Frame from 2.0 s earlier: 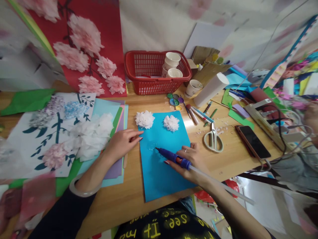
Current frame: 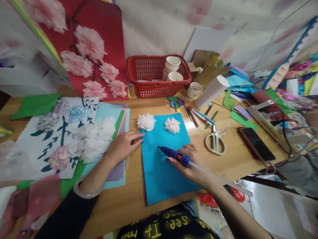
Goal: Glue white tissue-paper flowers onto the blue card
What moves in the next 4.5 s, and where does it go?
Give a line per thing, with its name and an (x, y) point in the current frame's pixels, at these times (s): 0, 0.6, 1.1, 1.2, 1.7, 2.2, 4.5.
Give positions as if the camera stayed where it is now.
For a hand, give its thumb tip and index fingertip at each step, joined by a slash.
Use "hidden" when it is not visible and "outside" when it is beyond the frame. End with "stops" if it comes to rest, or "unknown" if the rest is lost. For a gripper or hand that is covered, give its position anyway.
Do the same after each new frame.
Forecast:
blue hot glue gun: (175, 155) (174, 163) (175, 154) (170, 155) (172, 163) (159, 160) (140, 157)
left hand: (141, 139)/(145, 135) (142, 140)/(145, 135) (142, 153)/(144, 159) (169, 179)/(163, 160) (196, 191)/(179, 166) (169, 164)/(167, 160) (149, 166)/(144, 162)
right hand: (168, 157)/(181, 165) (166, 165)/(180, 171) (169, 163)/(175, 162) (165, 167)/(168, 158) (170, 172)/(167, 167) (169, 186)/(166, 165) (132, 193)/(123, 198)

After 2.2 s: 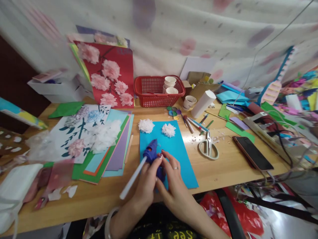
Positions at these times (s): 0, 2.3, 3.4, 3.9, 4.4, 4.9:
blue hot glue gun: (152, 153) (137, 151) hidden hidden (142, 150) (160, 158)
left hand: (159, 155)/(159, 155) (144, 159)/(141, 157) unknown
right hand: (158, 175)/(157, 157) (127, 177)/(119, 183) (128, 176)/(122, 187) (129, 176)/(122, 182) (135, 183)/(132, 172) (158, 174)/(154, 159)

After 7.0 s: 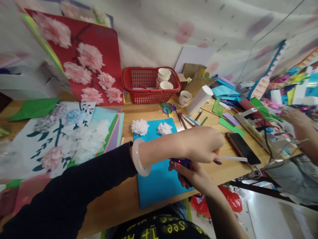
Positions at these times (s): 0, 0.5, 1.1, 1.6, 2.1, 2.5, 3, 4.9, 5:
blue hot glue gun: (181, 163) (168, 163) (183, 173) (174, 151) (168, 150) (167, 149) hidden (167, 153) (171, 156)
left hand: (217, 158)/(206, 160) (207, 164)/(213, 177) unknown
right hand: (170, 162)/(171, 169) (164, 172)/(170, 175) (172, 158)/(175, 169) (167, 155)/(171, 162) (161, 152)/(165, 159) (160, 152)/(167, 158) unknown

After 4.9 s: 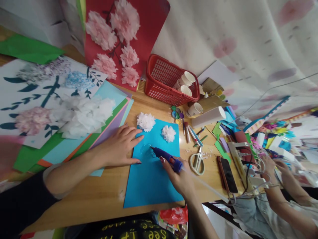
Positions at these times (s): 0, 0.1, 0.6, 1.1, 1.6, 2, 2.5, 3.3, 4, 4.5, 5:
blue hot glue gun: (168, 159) (171, 163) (170, 164) (171, 168) (169, 169) (169, 170) (168, 173) (163, 174) (165, 174) (161, 169) hidden
right hand: (163, 159)/(163, 168) (164, 161)/(166, 172) (164, 163)/(167, 175) (165, 167)/(168, 177) (162, 170)/(168, 181) (162, 169)/(169, 184) (160, 171)/(169, 187) (154, 173)/(165, 190) (156, 172)/(163, 188) (153, 167)/(164, 185) unknown

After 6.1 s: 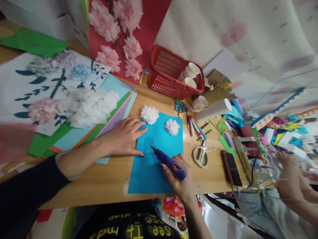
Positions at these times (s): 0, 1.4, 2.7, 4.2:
blue hot glue gun: (169, 164) (177, 159) (173, 155) (170, 159)
left hand: (143, 156)/(147, 130) (143, 156)/(147, 130) (143, 156)/(147, 130) (141, 162)/(148, 131)
right hand: (162, 163)/(170, 174) (168, 157)/(174, 169) (166, 152)/(173, 163) (160, 158)/(168, 169)

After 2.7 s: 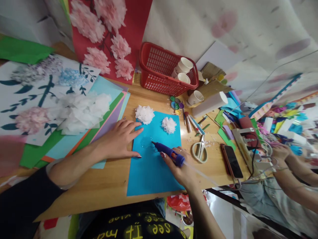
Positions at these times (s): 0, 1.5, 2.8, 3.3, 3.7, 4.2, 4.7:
blue hot glue gun: (169, 153) (167, 159) (158, 155) (161, 158) (160, 161) (161, 162) (167, 160)
left hand: (140, 157)/(143, 131) (139, 163)/(144, 131) (139, 165)/(144, 132) stops
right hand: (163, 151)/(171, 162) (156, 158)/(165, 168) (149, 154)/(157, 166) (150, 157)/(158, 168) (151, 161)/(160, 171) (153, 161)/(161, 171) (157, 159)/(167, 172)

